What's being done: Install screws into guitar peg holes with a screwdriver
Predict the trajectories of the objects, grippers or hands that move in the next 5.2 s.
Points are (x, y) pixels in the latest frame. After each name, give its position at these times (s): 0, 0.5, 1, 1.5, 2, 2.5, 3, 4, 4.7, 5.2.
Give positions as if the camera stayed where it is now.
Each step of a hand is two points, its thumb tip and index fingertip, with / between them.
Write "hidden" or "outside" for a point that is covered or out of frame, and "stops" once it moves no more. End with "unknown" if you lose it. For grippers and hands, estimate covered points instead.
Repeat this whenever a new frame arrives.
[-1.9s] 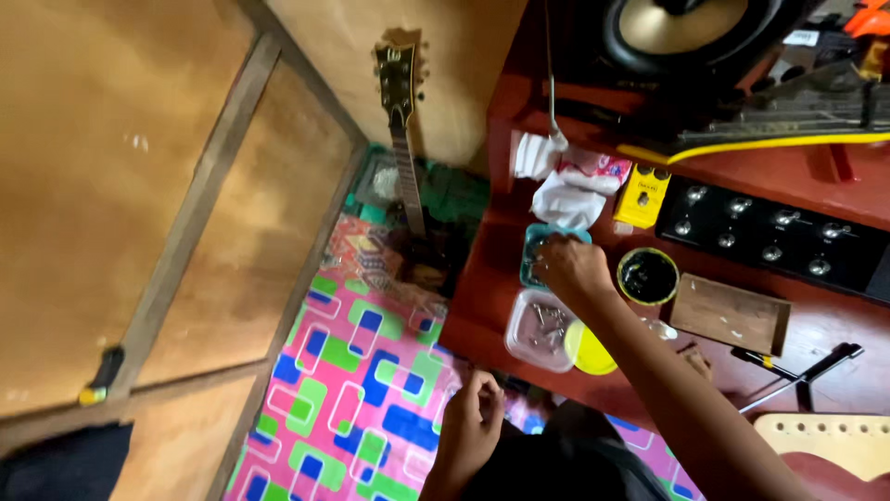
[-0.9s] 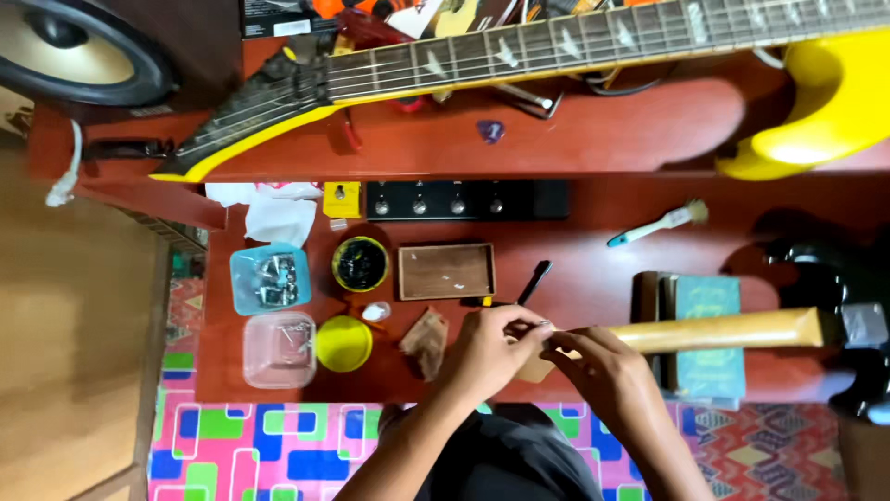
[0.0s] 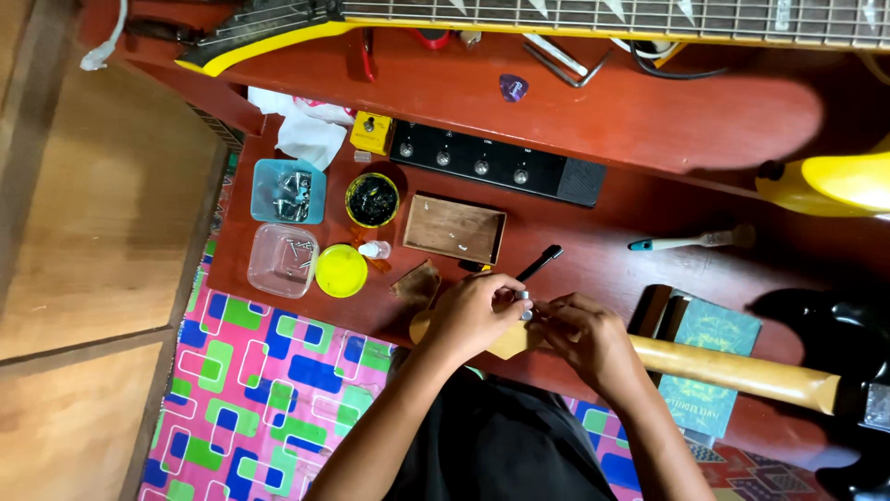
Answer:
blue plastic container: (288, 192) (288, 192) (288, 192) (288, 192) (286, 190) (294, 212) (285, 257) (284, 260) (292, 261) (292, 261)
clear plastic container: (282, 260) (282, 260) (282, 260) (281, 259) (299, 267) (219, 241) (268, 189) (304, 172) stops
left hand: (524, 304)/(522, 293) (520, 307)/(518, 280) (250, 298)/(254, 290) (244, 294)/(241, 276) (263, 296)/(262, 288) (191, 277)/(187, 272) (236, 223)/(229, 215) (250, 251)/(254, 233) (229, 254)/(223, 223) (453, 330)/(472, 316)
right hand: (538, 335)/(538, 325) (540, 340)/(540, 309) (320, 328)/(322, 327) (284, 262)/(288, 263) (287, 234)/(284, 226) (292, 252)/(293, 254) (291, 298)/(287, 304) (309, 277)/(309, 278) (247, 285)/(257, 282) (545, 346)/(546, 341)

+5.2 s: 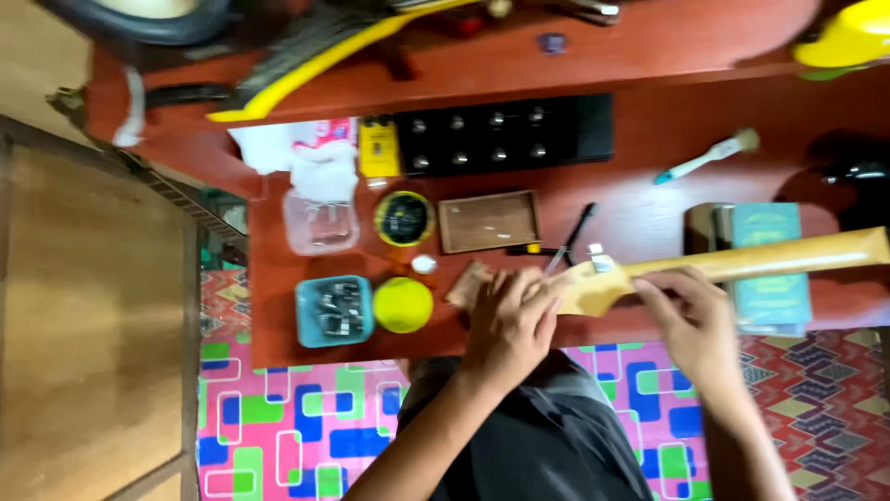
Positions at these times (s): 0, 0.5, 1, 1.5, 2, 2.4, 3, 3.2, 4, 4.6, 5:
left hand: (554, 298)/(568, 276) (612, 266)/(614, 247) (611, 270)/(615, 250) (608, 268)/(613, 250) (599, 273)/(613, 252) (598, 272)/(611, 258) (601, 268)/(610, 253) (605, 261)/(620, 254) (612, 263)/(617, 264) (608, 273)/(605, 279) (615, 271)/(613, 273)
right hand: (638, 286)/(633, 282) (617, 266)/(616, 261) (618, 268)/(617, 262) (622, 271)/(621, 262) (623, 274)/(626, 269) (620, 271)/(624, 266) (613, 274)/(613, 271) (612, 274)/(614, 269) (608, 267)/(600, 253) (599, 270)/(583, 263) (608, 273)/(586, 256)

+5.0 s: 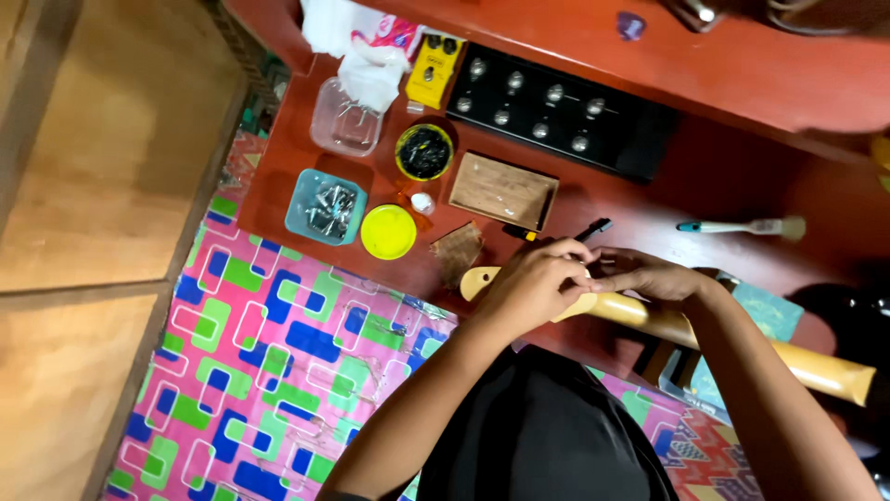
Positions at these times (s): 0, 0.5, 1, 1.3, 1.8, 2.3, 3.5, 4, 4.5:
red-handled screwdriver: hidden hidden hidden (450, 265) (450, 265) hidden (754, 351) (723, 345) (700, 331)
chrome tuning peg: (580, 270) (578, 269) (577, 273) (577, 270) (576, 266) hidden (579, 286) (575, 288) (620, 294)
left hand: (584, 288)/(581, 289) (584, 290)/(583, 292) (581, 287)/(578, 292) (579, 296)/(588, 281) (587, 283)/(581, 288) (578, 289)/(584, 291) (582, 294)/(594, 294) (582, 298)/(591, 294) (626, 271)/(644, 259)
right hand: (579, 288)/(571, 266) (585, 275)/(585, 257) (617, 278)/(620, 275) (495, 260)/(494, 248) (532, 402)/(534, 404) (489, 351)/(485, 341) (712, 352)/(707, 336) (680, 338)/(684, 328) (637, 304)/(675, 323)

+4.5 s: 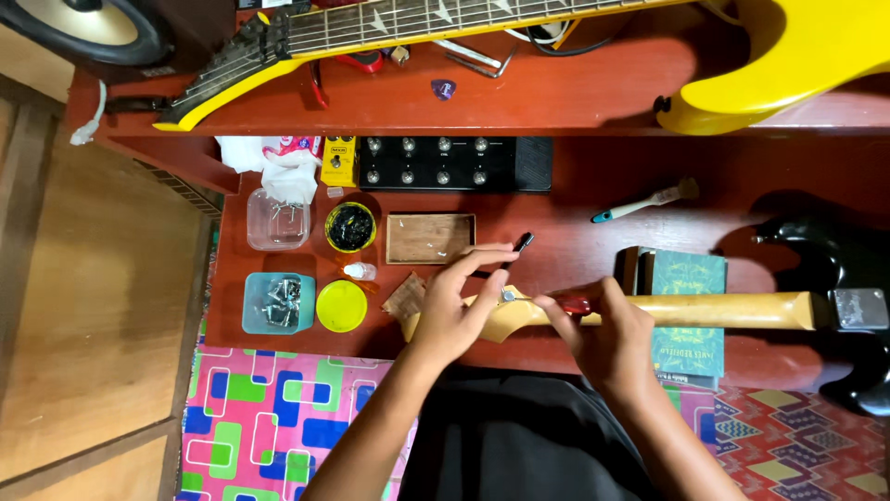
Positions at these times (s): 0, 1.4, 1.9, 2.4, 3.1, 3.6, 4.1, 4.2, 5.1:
black electric guitar with maple neck: (737, 310) (737, 310) (737, 310) (737, 310) (737, 310) (737, 310) (737, 310) (737, 310) (665, 306)
red-handled screwdriver: (570, 305) (532, 264) (545, 266) hidden hidden (549, 280) (557, 279) (587, 289) (781, 348)
chrome tuning peg: (508, 295) (504, 275) (505, 283) (511, 289) hidden hidden hidden hidden (510, 286)
left hand: (504, 274)/(517, 259) (527, 272)/(540, 245) (559, 284)/(539, 239) (553, 294)/(549, 276) (536, 288)/(534, 280) (554, 290)/(568, 283) (546, 287)/(557, 270) (545, 289)/(558, 278) (725, 363)/(725, 341)
right hand: (539, 298)/(575, 304) (532, 280)/(526, 272) (551, 282)/(556, 263) (530, 273)/(562, 284) (542, 288)/(573, 273) (548, 289)/(570, 276) (563, 288)/(579, 275) (538, 279)/(570, 263) (746, 326)/(732, 292)

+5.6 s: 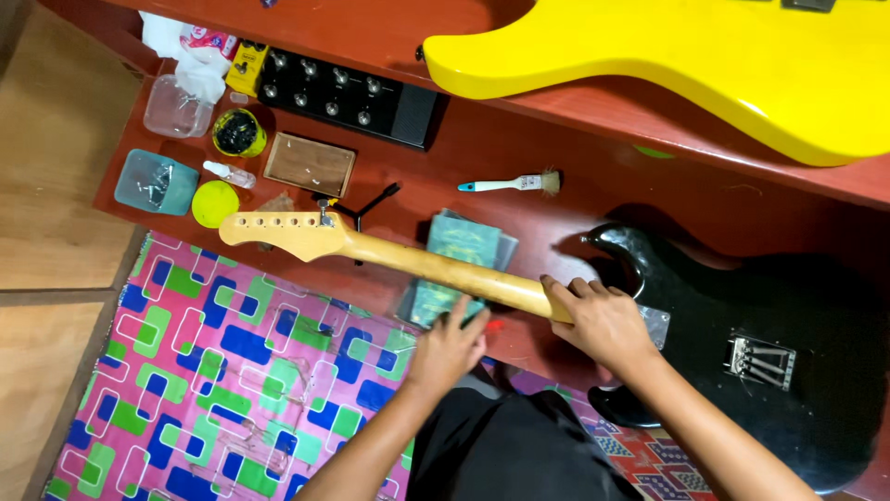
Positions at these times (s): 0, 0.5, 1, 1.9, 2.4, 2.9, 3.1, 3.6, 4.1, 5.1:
black electric guitar with maple neck: (508, 291) (506, 290) (555, 307) stops
stack of books with teal cover: (455, 270) (412, 262) (424, 262) stops
red-handled screwdriver: (492, 326) (420, 350) (256, 288) (238, 246) (211, 217) (313, 264) (367, 244) (391, 246) (388, 247) (313, 210)
left hand: (476, 336)/(483, 314) (421, 337)/(421, 318) (250, 288)/(263, 277) (240, 254)/(247, 245) (216, 226)/(220, 203) (290, 267)/(302, 251) (308, 234)/(305, 196) (318, 220)/(318, 200) (323, 223)/(322, 201) (288, 203)/(282, 181)
right hand: (554, 324)/(554, 292) (548, 322)/(547, 282) (320, 237)/(323, 195) (324, 214)/(339, 196) (349, 207)/(362, 196) (313, 271)/(330, 247) (355, 243)/(366, 245) (384, 249)/(400, 239) (381, 250)/(397, 240) (352, 216)/(355, 228)

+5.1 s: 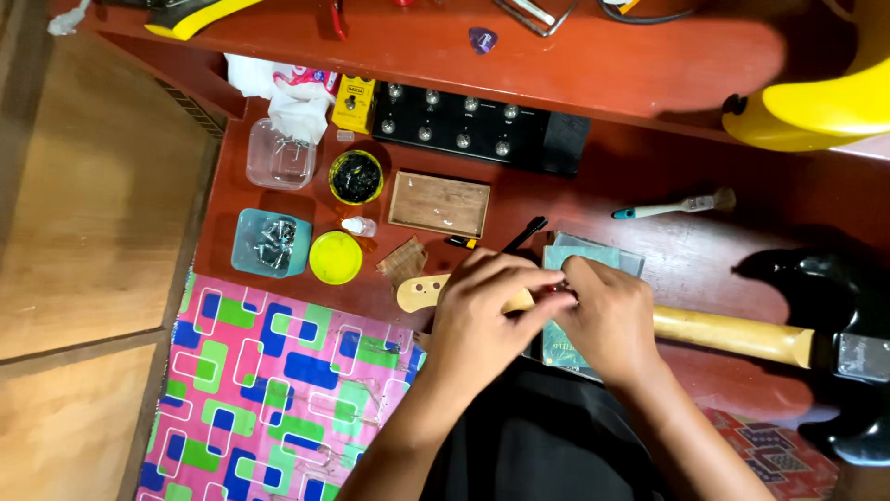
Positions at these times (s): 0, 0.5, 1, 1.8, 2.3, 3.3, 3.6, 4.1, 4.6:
red-handled screwdriver: (553, 289) (549, 276) (547, 268) (146, 218) (173, 257) (450, 276) (464, 258) (478, 255) (475, 251)
chrome tuning peg: hidden hidden hidden hidden (240, 233) (486, 305) (482, 282) (490, 286) (490, 279)
left hand: (565, 298)/(564, 275) (567, 292)/(568, 265) (569, 285)/(574, 248) (133, 225)/(166, 217) (178, 257)/(193, 262) (465, 296)/(461, 303) (475, 268)/(462, 278) (501, 270)/(479, 280) (487, 264)/(476, 275)
right hand: (567, 281)/(577, 296) (546, 284)/(553, 270) (537, 281)/(560, 272) (272, 254)/(270, 244) (247, 238)/(247, 234) (494, 310)/(494, 296) (491, 293)/(491, 279) (493, 295)/(501, 287) (495, 288)/(498, 278)

